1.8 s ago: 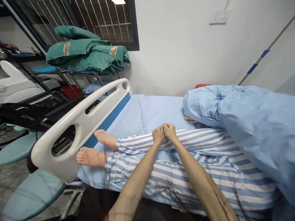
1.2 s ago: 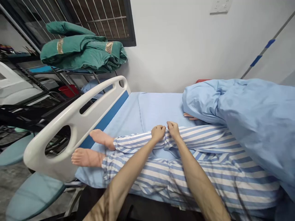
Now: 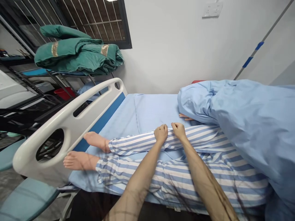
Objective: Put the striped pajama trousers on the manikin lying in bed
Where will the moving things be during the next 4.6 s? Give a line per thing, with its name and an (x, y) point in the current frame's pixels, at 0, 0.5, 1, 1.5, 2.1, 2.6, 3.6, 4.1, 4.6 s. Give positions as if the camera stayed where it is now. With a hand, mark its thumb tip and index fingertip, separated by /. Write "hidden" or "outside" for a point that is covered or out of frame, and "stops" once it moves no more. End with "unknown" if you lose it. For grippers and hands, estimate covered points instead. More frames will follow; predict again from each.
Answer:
left hand: (165, 124)/(165, 128) (170, 113)/(172, 121) (173, 123)/(174, 126) (173, 123)/(174, 127) (184, 113)/(186, 119) (185, 121)/(187, 125) (127, 124)/(125, 131) (124, 131)/(126, 137) (122, 133)/(124, 136)

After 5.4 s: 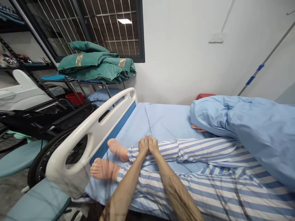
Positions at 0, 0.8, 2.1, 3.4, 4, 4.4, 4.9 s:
left hand: (147, 136)/(149, 143) (149, 137)/(148, 145) (157, 136)/(157, 143) (169, 134)/(170, 142) (173, 124)/(176, 132) (182, 135)/(185, 141) (182, 135)/(183, 142)
right hand: (149, 136)/(147, 143) (159, 134)/(160, 142) (170, 131)/(171, 139) (182, 124)/(181, 133) (186, 131)/(185, 139) (188, 130)/(187, 138) (200, 123)/(199, 132)

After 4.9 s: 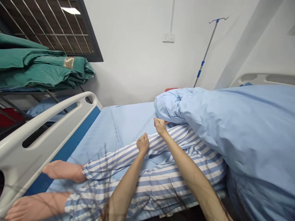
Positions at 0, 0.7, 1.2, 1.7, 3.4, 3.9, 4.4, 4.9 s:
left hand: (145, 134)/(147, 140) (154, 121)/(153, 129) (155, 128)/(155, 135) (155, 129)/(154, 135) (146, 123)/(150, 133) (96, 139)/(101, 148) (100, 150)/(104, 154) (99, 150)/(104, 154)
right hand: (154, 120)/(156, 128) (159, 126)/(161, 133) (157, 127)/(158, 134) (169, 119)/(165, 124) (174, 121)/(171, 126) (173, 123)/(171, 127) unknown

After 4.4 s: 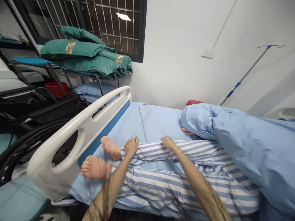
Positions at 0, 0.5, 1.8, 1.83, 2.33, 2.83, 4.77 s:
left hand: (137, 138)/(137, 142) (136, 138)/(137, 142) (146, 135)/(148, 141) (146, 135)/(148, 142) (155, 127)/(157, 135) (161, 134)/(163, 140) (178, 133)/(180, 140)

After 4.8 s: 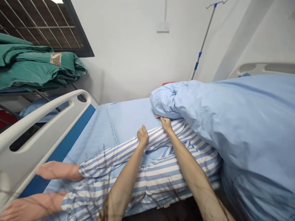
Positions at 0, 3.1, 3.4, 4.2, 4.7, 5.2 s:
left hand: (143, 125)/(148, 132) (85, 177)/(79, 188) (77, 178)/(75, 189) (93, 179)/(93, 190) (97, 178)/(95, 190) (103, 171)/(109, 185)
right hand: (160, 116)/(162, 122) (71, 190)/(83, 199) (85, 182)/(89, 193) (89, 172)/(93, 185) (112, 175)/(116, 186) (115, 172)/(116, 183)

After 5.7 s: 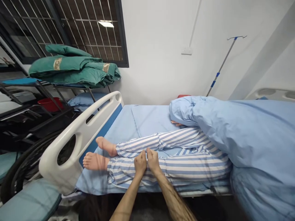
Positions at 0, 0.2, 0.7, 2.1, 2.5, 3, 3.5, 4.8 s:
left hand: (144, 151)/(145, 159) (144, 151)/(144, 160) (149, 146)/(150, 156) (165, 147)/(164, 156) (177, 147)/(176, 156) (178, 149)/(176, 156) (180, 150)/(177, 157) (197, 150)/(194, 158)
right hand: (147, 148)/(148, 156) (154, 146)/(155, 155) (160, 149)/(159, 158) (176, 151)/(178, 160) (180, 151)/(179, 159) (186, 146)/(188, 155) (193, 148)/(193, 156) (212, 145)/(212, 154)

